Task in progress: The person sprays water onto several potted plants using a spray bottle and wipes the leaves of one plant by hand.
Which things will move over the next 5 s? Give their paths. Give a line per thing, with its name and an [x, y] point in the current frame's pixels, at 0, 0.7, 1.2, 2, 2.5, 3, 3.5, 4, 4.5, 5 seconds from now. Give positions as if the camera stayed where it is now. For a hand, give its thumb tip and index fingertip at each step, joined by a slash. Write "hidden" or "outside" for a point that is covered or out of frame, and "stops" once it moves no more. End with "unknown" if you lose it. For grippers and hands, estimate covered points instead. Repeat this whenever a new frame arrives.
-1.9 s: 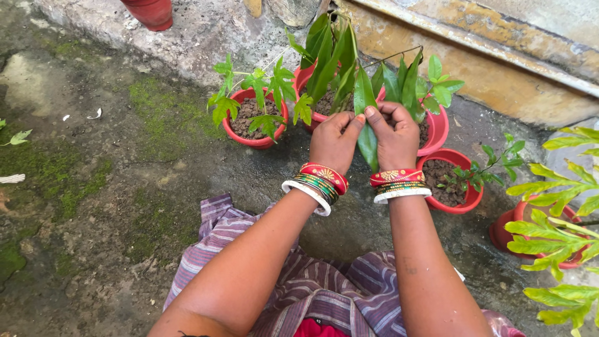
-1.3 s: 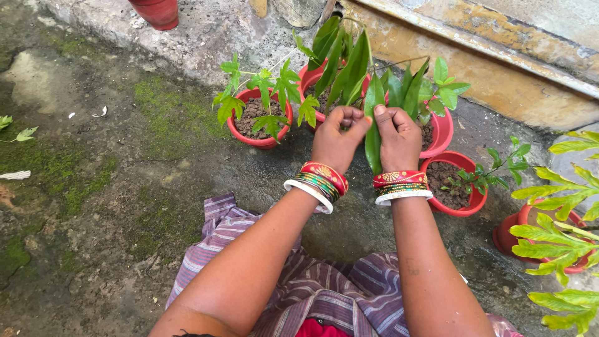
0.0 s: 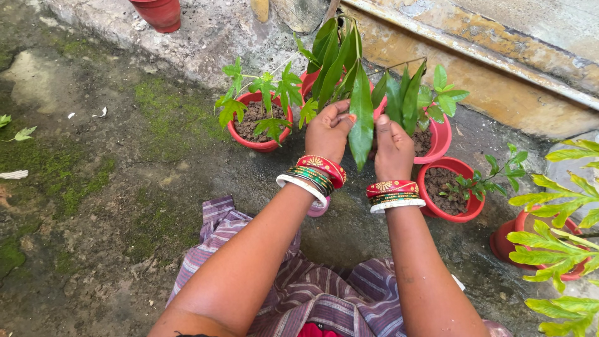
potted plant with long dark green leaves: [351, 77] [351, 72] [354, 72] [340, 84] [336, 87] [335, 85] [338, 82] stops
left hand: [354, 117]/[354, 103] [356, 119]/[356, 119] [372, 134]/[362, 117] [364, 132]/[349, 119] [361, 133]/[360, 136] [363, 135]/[356, 136] [374, 128]/[370, 124] [365, 131]/[365, 127] [373, 141]/[377, 129] [378, 144]/[375, 141]
right hand: [383, 116]/[370, 131] [361, 129]/[362, 131] [403, 128]/[394, 124] [378, 135]/[377, 131] [374, 151]/[381, 136] [382, 134]/[384, 135] [376, 143]/[387, 131] [382, 134]/[379, 132] [380, 129]/[383, 133] [386, 131]/[382, 132]

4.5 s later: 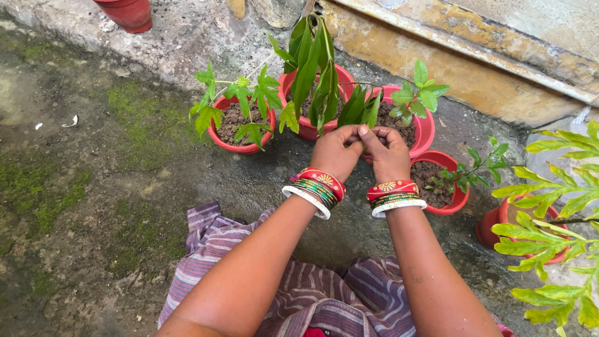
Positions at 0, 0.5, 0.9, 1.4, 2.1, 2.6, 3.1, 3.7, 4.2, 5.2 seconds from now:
potted plant with long dark green leaves: [322, 81] [318, 80] [332, 80] [340, 71] [321, 88] [316, 88] [320, 87] [319, 84] [317, 82] [313, 76]
left hand: [360, 143]/[363, 130] [365, 145]/[362, 142] [363, 144]/[362, 136] [355, 137]/[353, 129] [352, 137]/[348, 138] [346, 138]/[342, 136] [350, 139]/[346, 142] [354, 144]/[351, 137] [343, 126]/[343, 128] [342, 116]/[340, 87]
right hand: [366, 130]/[369, 133] [372, 131]/[368, 132] [401, 129]/[390, 128] [372, 107]/[370, 108] [367, 147]/[368, 148] [365, 138]/[365, 137] [360, 135]/[358, 138] [370, 132]/[361, 139] [345, 152]/[347, 150] [346, 127]/[343, 125]

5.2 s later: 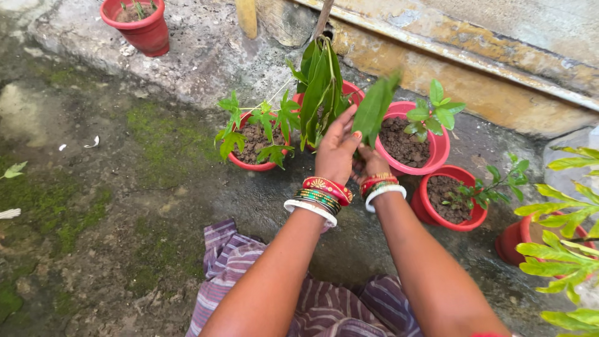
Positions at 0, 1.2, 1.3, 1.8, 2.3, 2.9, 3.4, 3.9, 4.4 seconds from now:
potted plant with long dark green leaves: [328, 95] [336, 107] [335, 109] [336, 110] [336, 105] [337, 101] [333, 106] [330, 105] [334, 100]
left hand: [358, 136]/[355, 108] [357, 155]/[357, 150] [359, 161]/[358, 157] [368, 175]/[363, 165] [365, 169]/[363, 159] [360, 156]/[356, 158] [363, 162]/[364, 151] [353, 146]/[354, 134] [357, 157]/[359, 134]
right hand: [360, 144]/[357, 142] [372, 152]/[362, 156] [369, 154]/[364, 151] [368, 151]/[366, 150] [373, 154]/[367, 150] [371, 155]/[366, 161] [377, 173]/[370, 137] [367, 186]/[361, 144] [372, 187]/[362, 145]

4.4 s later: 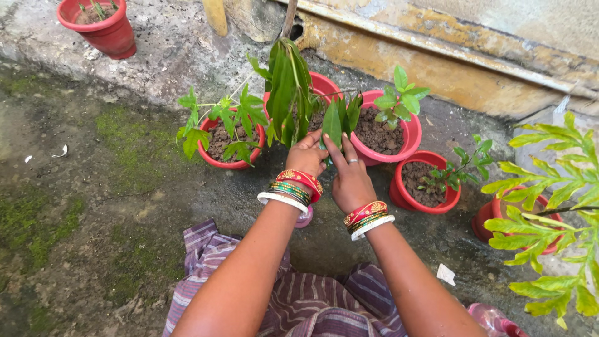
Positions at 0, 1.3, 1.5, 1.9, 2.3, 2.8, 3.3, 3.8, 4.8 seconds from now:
left hand: [327, 151]/[327, 129] [331, 142]/[331, 146] [331, 143]/[332, 146] [344, 160]/[338, 145] [341, 153]/[340, 153] [340, 148]/[340, 155] [316, 131]/[322, 139] [312, 130]/[315, 136] [331, 150]/[326, 148]
right hand: [342, 179]/[329, 138] [342, 151]/[341, 157] [342, 145]/[344, 146] [349, 141]/[348, 142] [349, 143]/[347, 144] [355, 140]/[346, 146] [367, 122]/[367, 105] [359, 126]/[369, 105] [347, 158]/[346, 152]

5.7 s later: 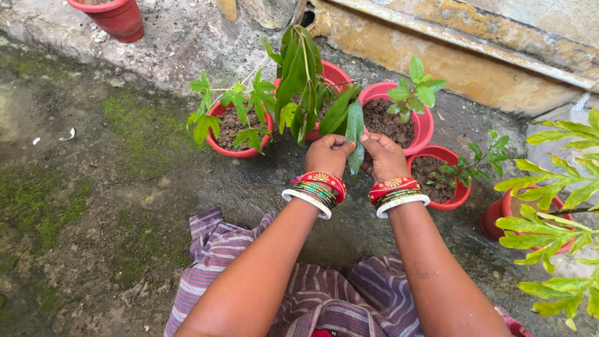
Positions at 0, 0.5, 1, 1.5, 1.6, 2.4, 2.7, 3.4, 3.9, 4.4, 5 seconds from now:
potted plant with long dark green leaves: [312, 88] [314, 89] [314, 88] [316, 90] [316, 87] [315, 85] [313, 85] [309, 82] [310, 85] [311, 84] [313, 73]
left hand: [355, 143]/[348, 142] [356, 150]/[349, 147] [355, 147]/[352, 149] [360, 151]/[358, 150] [361, 150]/[357, 150] [357, 159]/[354, 153] [356, 146]/[349, 142] [348, 141]/[346, 133] [345, 146]/[346, 121] [344, 149]/[346, 118] [345, 133]/[348, 126]
right hand: [364, 136]/[360, 136] [367, 126]/[360, 137] [361, 133]/[358, 134] [362, 161]/[360, 151] [366, 159]/[362, 151] [366, 140]/[360, 145] [370, 140]/[363, 148] [365, 161]/[355, 119] [358, 173]/[346, 130] [363, 164]/[344, 123] [357, 139]/[358, 130]

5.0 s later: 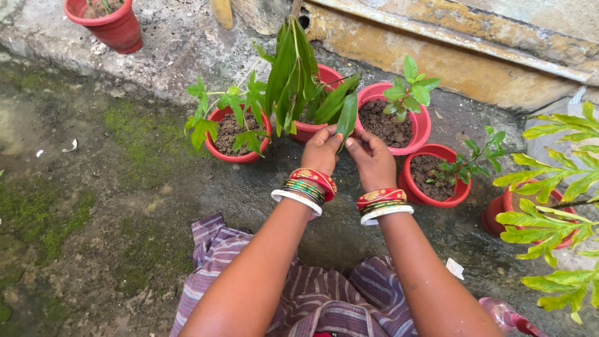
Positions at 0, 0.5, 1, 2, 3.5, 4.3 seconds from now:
potted plant with long dark green leaves: [303, 81] [303, 89] [304, 88] [306, 82] [317, 83] [311, 80]
left hand: [338, 137]/[342, 130] [343, 142]/[342, 146] [347, 146]/[344, 139] [313, 136]/[278, 139] [315, 129]/[312, 131] [322, 126]/[329, 125]
right hand: [349, 142]/[351, 133] [356, 141]/[351, 152] [362, 136]/[353, 149] [356, 144]/[356, 140] [369, 130]/[359, 143] [343, 141]/[346, 138]

